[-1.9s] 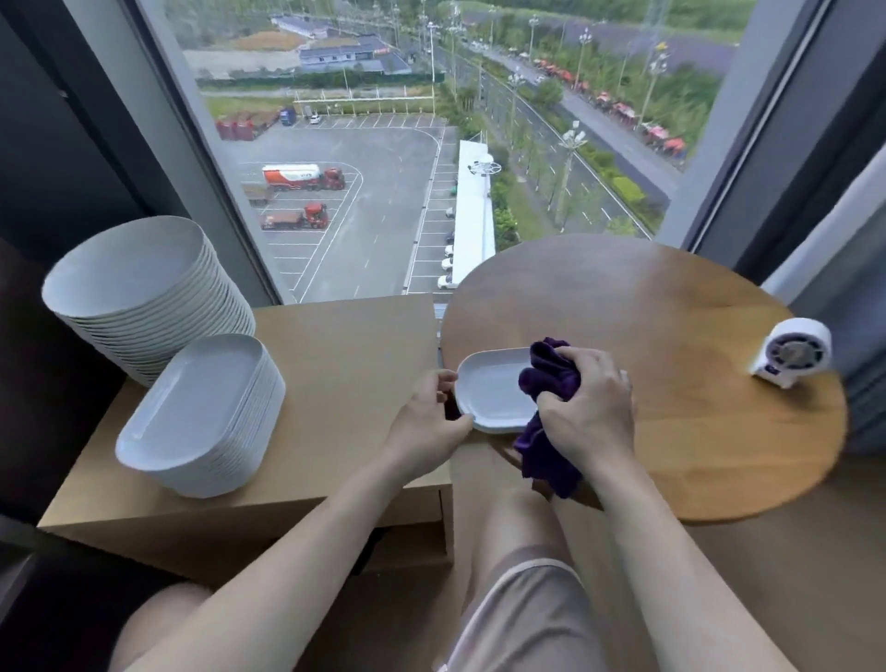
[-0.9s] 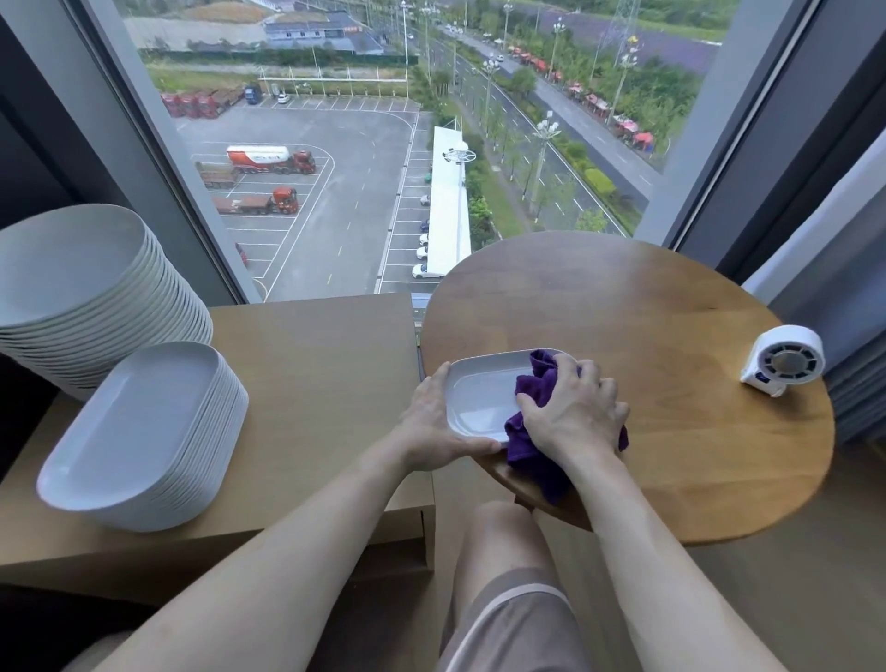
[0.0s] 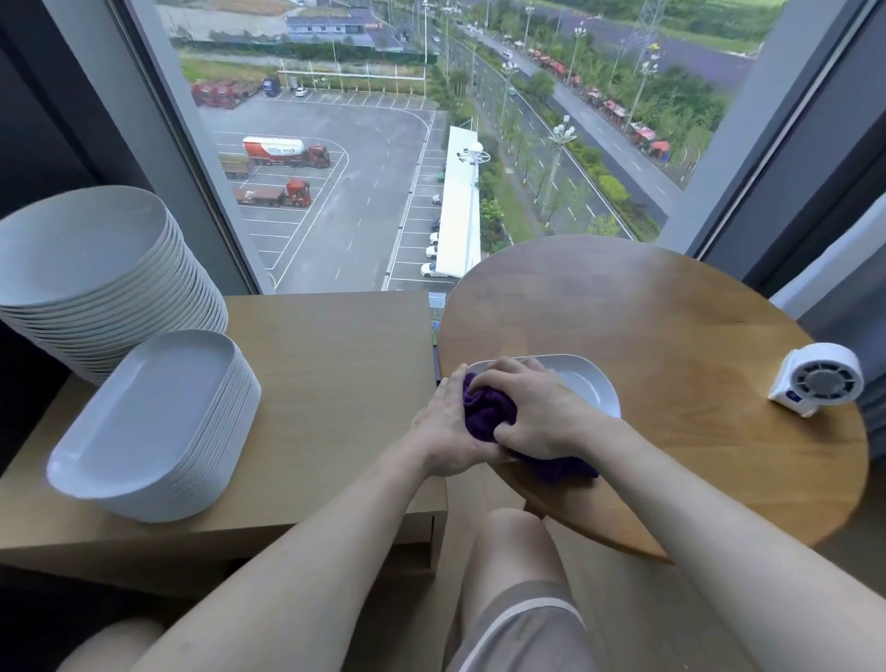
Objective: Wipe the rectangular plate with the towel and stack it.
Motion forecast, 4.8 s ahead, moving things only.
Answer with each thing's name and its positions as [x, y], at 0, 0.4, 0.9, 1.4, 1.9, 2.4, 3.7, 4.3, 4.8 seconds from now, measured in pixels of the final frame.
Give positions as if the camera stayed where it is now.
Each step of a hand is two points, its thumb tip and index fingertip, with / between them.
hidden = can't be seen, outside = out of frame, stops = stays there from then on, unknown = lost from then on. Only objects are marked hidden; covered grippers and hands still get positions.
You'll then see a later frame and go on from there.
purple towel: [505, 420] [562, 412] [587, 443] [520, 440] [517, 424] [591, 451] [590, 440] [505, 439] [565, 409]
right hand: [502, 429]/[470, 391] [546, 394]/[545, 355] [571, 430]/[556, 391] [494, 422]/[477, 403] [486, 382]/[486, 367] [565, 411]/[565, 396] [571, 395]/[579, 384] [476, 404]/[470, 386] [552, 363]/[562, 354]

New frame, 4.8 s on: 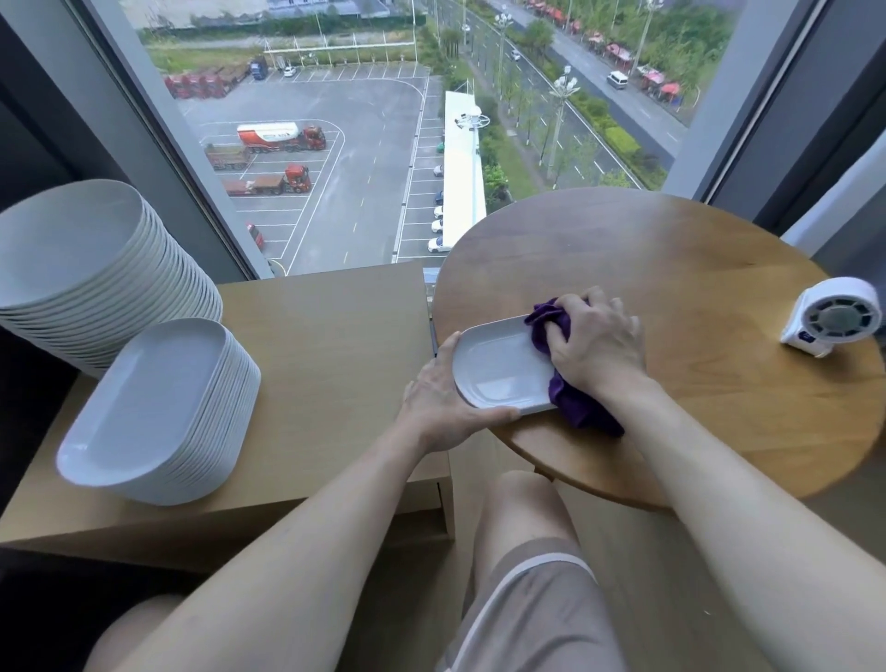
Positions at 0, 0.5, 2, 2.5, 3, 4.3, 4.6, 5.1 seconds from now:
purple towel: [565, 367] [536, 409] [536, 417] [465, 424] [364, 436] [451, 433] [541, 408] [572, 415]
white rectangular plate: [526, 362] [536, 358] [531, 361] [433, 369] [234, 372] [142, 398] stops
white rectangular plate: hidden hidden [553, 355] [553, 355] [553, 355] [553, 355] [536, 360] [540, 362]
left hand: [520, 411]/[469, 331] [520, 405]/[477, 330] [458, 377]/[466, 357] [363, 398]/[359, 361] [157, 438]/[140, 401] [345, 442]/[309, 388] [493, 416]/[462, 339] [521, 413]/[465, 316]
right hand: [548, 322]/[558, 312] [514, 377]/[542, 355] [524, 383]/[535, 340] [449, 415]/[456, 364] [352, 432]/[356, 378] [441, 419]/[439, 372] [527, 378]/[536, 340] [546, 387]/[580, 346]

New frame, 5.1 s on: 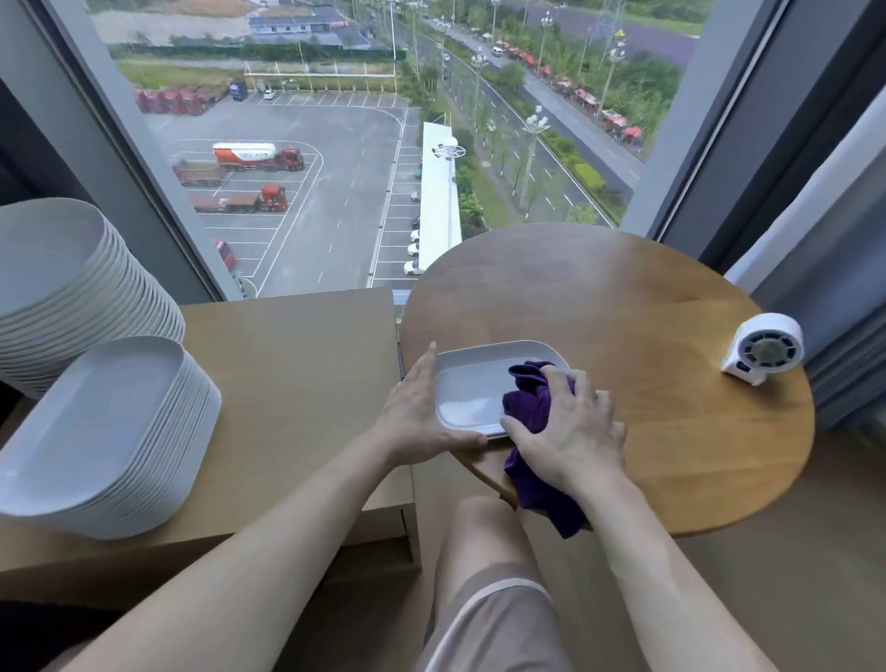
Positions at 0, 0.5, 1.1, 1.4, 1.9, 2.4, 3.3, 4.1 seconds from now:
purple towel: [533, 441] [514, 408] [513, 429] [575, 406] [480, 410] [554, 413] [483, 417] [487, 382]
right hand: [508, 413]/[541, 373] [497, 379]/[500, 347] [494, 418]/[457, 399] [561, 379]/[520, 370] [445, 393]/[432, 384] [518, 398]/[509, 377] [459, 405]/[431, 398] [456, 389]/[439, 364]

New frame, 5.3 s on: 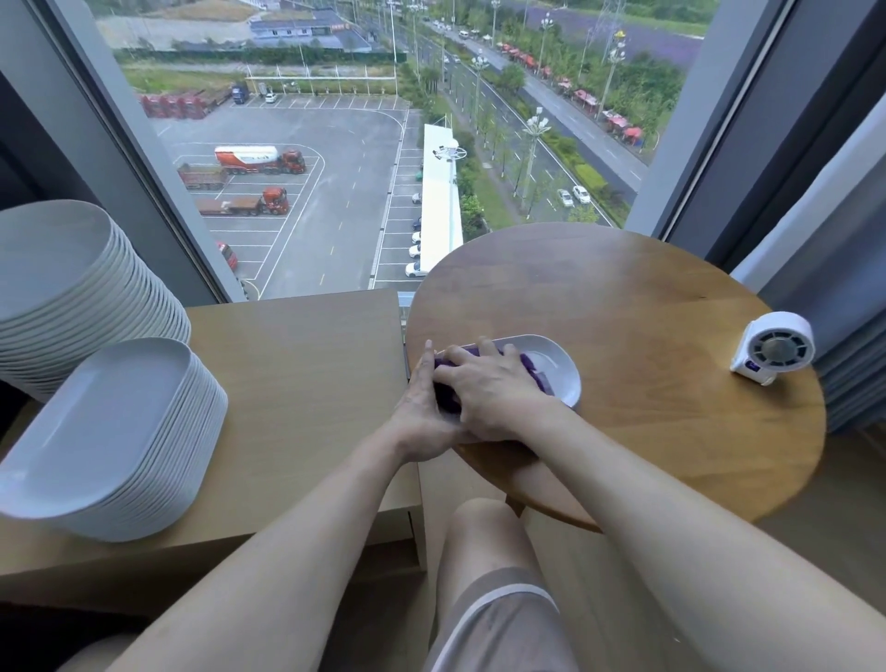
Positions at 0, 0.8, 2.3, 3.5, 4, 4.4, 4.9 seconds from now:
purple towel: [478, 384] [554, 412] [414, 459] [372, 498] [403, 479] [505, 433] [538, 438]
white rectangular plate: [507, 380] [496, 385] [314, 402] [76, 427] [89, 425] stops
left hand: [495, 436]/[425, 341] [462, 393]/[434, 379] [243, 471]/[237, 450] [47, 490]/[52, 521] [213, 508]/[243, 553] [416, 425]/[400, 425] [436, 418]/[444, 442]
right hand: [450, 402]/[426, 372] [533, 391]/[529, 363] [398, 446]/[399, 400] [355, 485]/[350, 434] [387, 463]/[384, 420] [491, 393]/[493, 357] [521, 402]/[540, 369]

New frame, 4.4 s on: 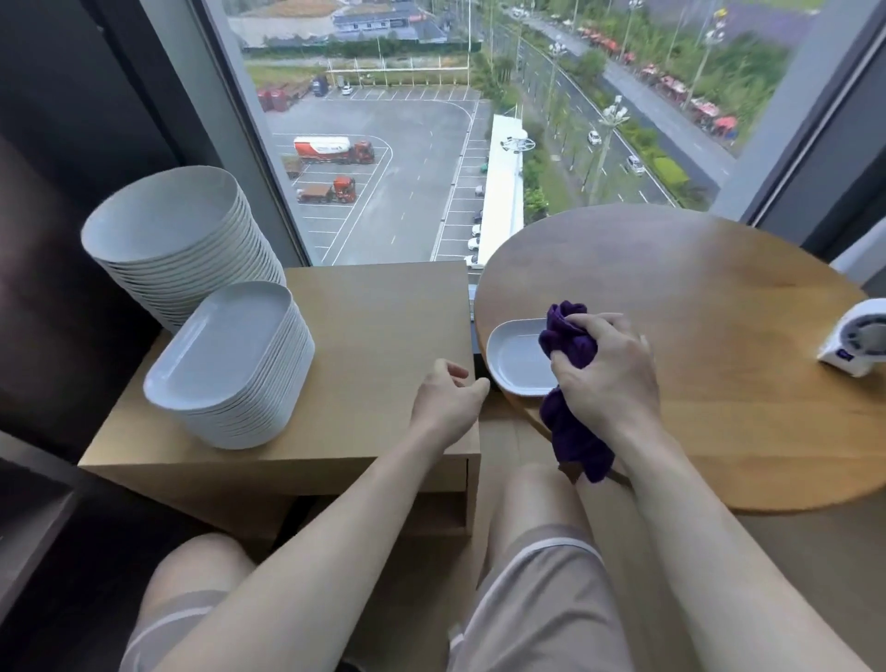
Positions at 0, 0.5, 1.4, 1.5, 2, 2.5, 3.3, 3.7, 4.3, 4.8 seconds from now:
purple towel: [569, 388] [600, 402] [557, 388] [542, 384] [643, 390] [543, 377] [619, 374] [548, 371] [626, 382] [550, 366]
white rectangular plate: [561, 356] [569, 352] [573, 350] [572, 350] [565, 350] [571, 345] [564, 343] [572, 342] stops
left hand: [484, 376]/[468, 377] [501, 376]/[506, 398] [550, 403]/[516, 317] [538, 404]/[509, 316] [548, 404]/[504, 312] [552, 403]/[508, 316] [551, 401]/[504, 315] [557, 398]/[505, 315] [546, 399]/[502, 313] [548, 404]/[501, 314]
right hand: [559, 349]/[563, 317] [586, 365]/[607, 338] [539, 368]/[527, 343] [527, 372]/[502, 348] [617, 367]/[593, 343] [529, 364]/[502, 341] [597, 351]/[589, 335] [525, 369]/[500, 344] [599, 340]/[596, 327] [519, 365]/[502, 343]

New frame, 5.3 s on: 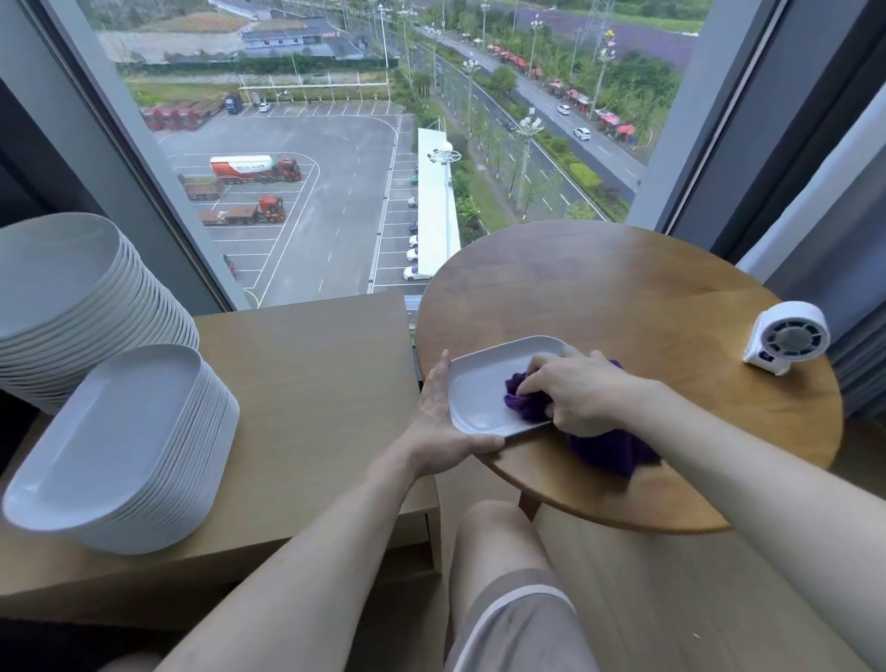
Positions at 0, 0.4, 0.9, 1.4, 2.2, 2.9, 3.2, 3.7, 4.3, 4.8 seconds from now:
purple towel: [581, 420] [571, 389] [511, 415] [581, 406] [547, 404] [426, 514] [432, 493] [347, 480] [186, 494] [202, 398]
white rectangular plate: [515, 387] [512, 389] [518, 386] [508, 388] [499, 408] [403, 445] [341, 462] [200, 450] [59, 463] [107, 430]
left hand: [499, 441]/[443, 351] [497, 444]/[445, 355] [498, 447]/[445, 351] [495, 444]/[443, 353] [432, 436]/[447, 436] [319, 493]/[337, 486] [261, 516]/[275, 505] [120, 559]/[138, 531] [2, 555]/outside [88, 505]/[55, 533]
right hand: [549, 403]/[515, 396] [520, 383]/[517, 364] [498, 426]/[467, 410] [544, 371]/[525, 367] [523, 407]/[512, 379] [412, 510]/[369, 477] [413, 482]/[389, 439] [329, 457]/[320, 401] [160, 464]/[144, 412] [161, 392]/[185, 303]

